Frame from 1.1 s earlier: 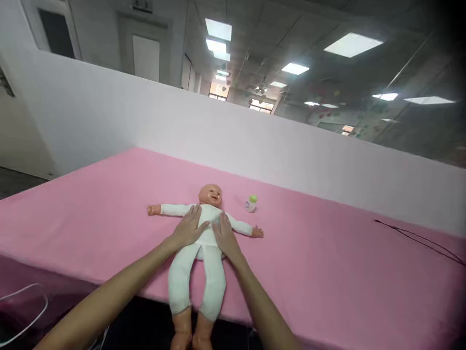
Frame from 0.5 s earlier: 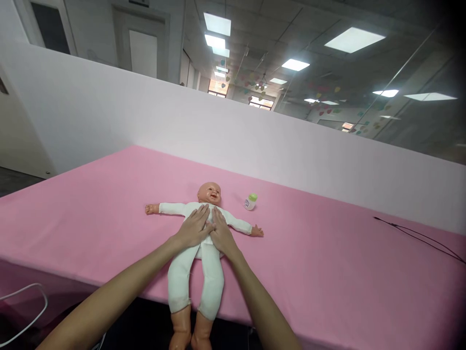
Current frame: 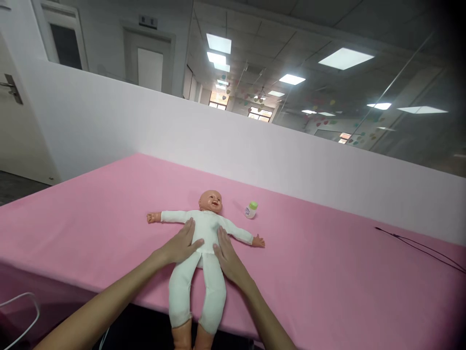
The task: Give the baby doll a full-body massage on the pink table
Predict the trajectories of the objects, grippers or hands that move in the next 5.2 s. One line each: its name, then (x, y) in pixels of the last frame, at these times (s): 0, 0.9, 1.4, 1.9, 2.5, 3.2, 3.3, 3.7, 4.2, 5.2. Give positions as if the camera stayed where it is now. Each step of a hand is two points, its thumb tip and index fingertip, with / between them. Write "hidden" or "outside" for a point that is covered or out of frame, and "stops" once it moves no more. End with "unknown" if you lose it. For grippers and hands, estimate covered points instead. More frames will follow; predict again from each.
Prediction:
left hand: (203, 239)/(196, 221) (188, 247)/(185, 230) unknown
right hand: (214, 243)/(219, 227) (246, 226)/(246, 222) (253, 231)/(256, 239) (258, 218)/(256, 222) (239, 212)/(242, 219) (233, 213)/(234, 222) (217, 223)/(222, 235) (246, 208)/(247, 215) (245, 209)/(246, 214) (252, 213)/(254, 218)

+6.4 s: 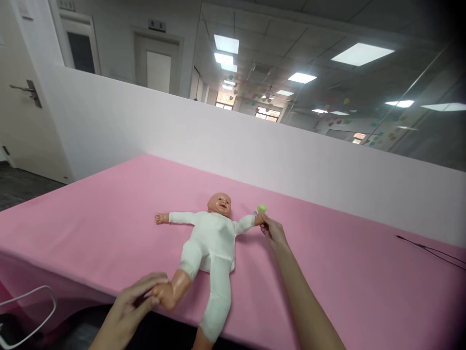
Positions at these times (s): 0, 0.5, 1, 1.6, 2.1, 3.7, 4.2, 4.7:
left hand: (163, 289)/(170, 280) (193, 241)/(197, 243) (153, 302)/(161, 293) (192, 244)/(197, 242) (149, 300)/(154, 289) (167, 230)/(167, 224) (175, 219)/(171, 216) (204, 203)/(197, 207)
right hand: (258, 213)/(259, 219) (239, 215)/(240, 224) (261, 219)/(262, 225) (242, 216)/(242, 223) (260, 219)/(261, 225) (227, 335)/outside unknown

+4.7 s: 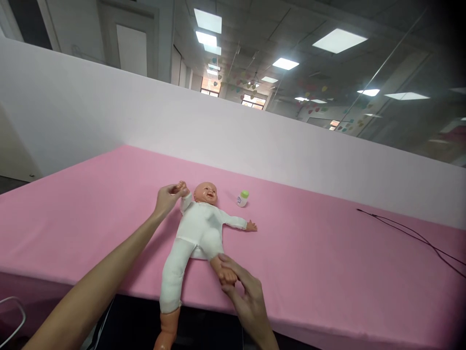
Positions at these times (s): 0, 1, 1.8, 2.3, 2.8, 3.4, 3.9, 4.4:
left hand: (187, 191)/(181, 196) (176, 190)/(174, 193) (159, 195)/(155, 200) (196, 210)/(192, 211) (155, 196)/(153, 200) (191, 207)/(188, 206) (165, 194)/(163, 196) (182, 201)/(178, 206)
right hand: (222, 282)/(221, 261) (221, 300)/(219, 280) unknown

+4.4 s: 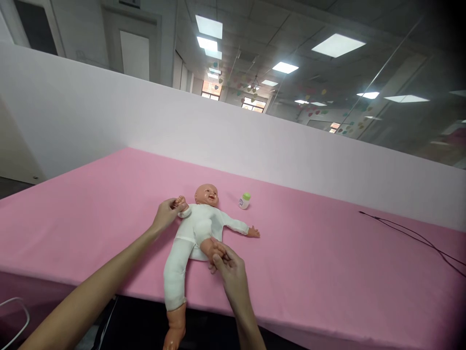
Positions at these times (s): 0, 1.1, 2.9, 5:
left hand: (184, 202)/(180, 207) (178, 198)/(175, 201) (207, 205)/(209, 199) (208, 207)/(221, 204)
right hand: (214, 250)/(211, 237) (224, 276)/(218, 260) (236, 309)/(230, 305) (203, 210)/(203, 197)

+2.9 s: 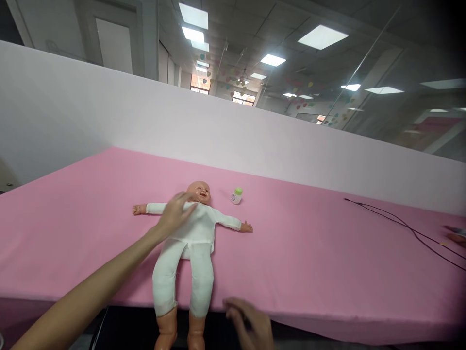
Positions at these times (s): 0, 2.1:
left hand: (198, 203)/(200, 197) (198, 206)/(212, 202)
right hand: (230, 307)/(225, 302) (193, 209)/(193, 195)

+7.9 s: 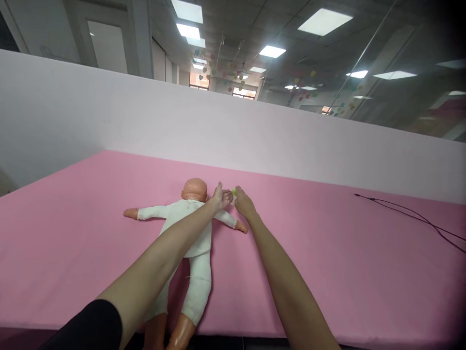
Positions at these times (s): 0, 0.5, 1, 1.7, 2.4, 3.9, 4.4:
left hand: (220, 181)/(229, 188) (212, 181)/(229, 182) (193, 190)/(203, 185) (186, 209)/(186, 209) (185, 218)/(185, 224) unknown
right hand: (236, 196)/(235, 187) (208, 185)/(211, 176) (189, 187)/(192, 175) (200, 208)/(197, 211) (195, 217)/(192, 218) (199, 240)/(190, 247) (195, 253)/(187, 255)

